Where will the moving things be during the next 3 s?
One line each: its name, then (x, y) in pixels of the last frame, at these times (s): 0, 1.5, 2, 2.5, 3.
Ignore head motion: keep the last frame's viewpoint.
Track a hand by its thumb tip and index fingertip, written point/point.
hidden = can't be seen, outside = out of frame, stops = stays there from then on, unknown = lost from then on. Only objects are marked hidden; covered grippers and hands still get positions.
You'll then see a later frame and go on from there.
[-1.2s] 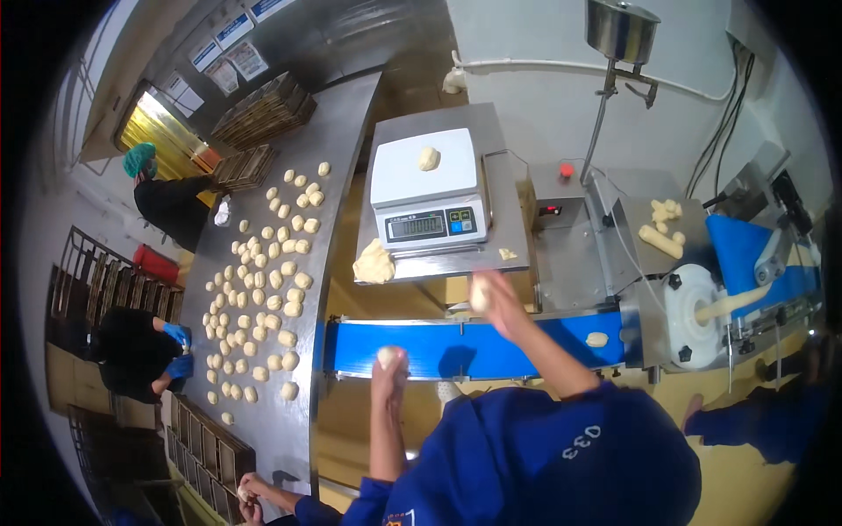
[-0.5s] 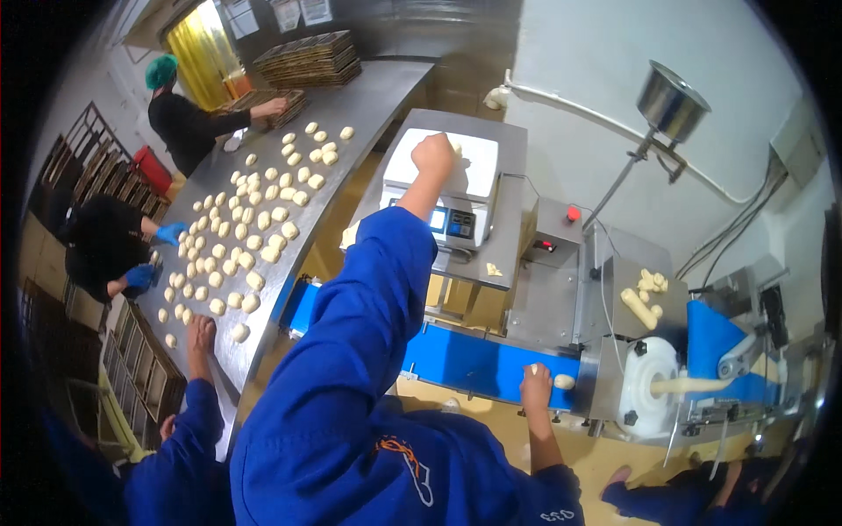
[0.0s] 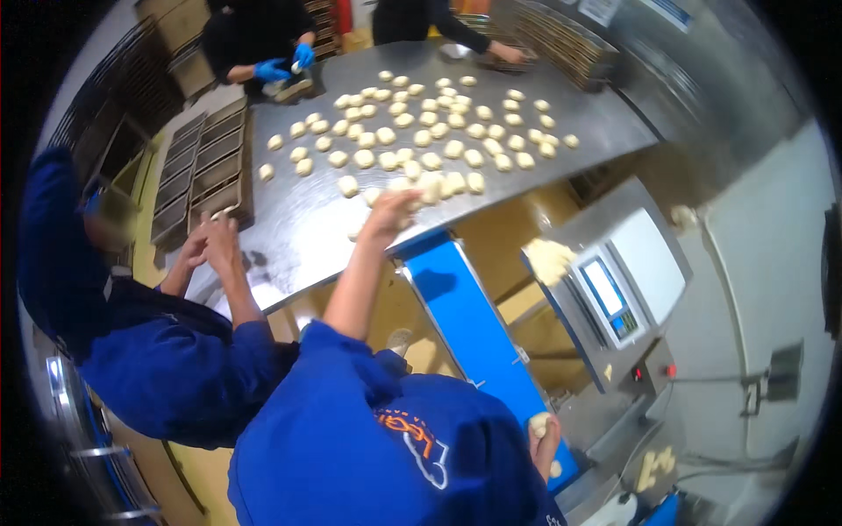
small dough ball: (555, 468) (535, 448) (549, 420) (681, 269) (640, 243)
left hand: (417, 193)/(419, 193) (394, 136)/(385, 115) (568, 411)/(566, 406) (709, 261)/(703, 240) (674, 239)/(678, 215)
right hand: (552, 422)/(552, 415) (533, 428)/(546, 421) (573, 438)/(569, 425) (585, 460)/(587, 451) (541, 495)/(545, 489)

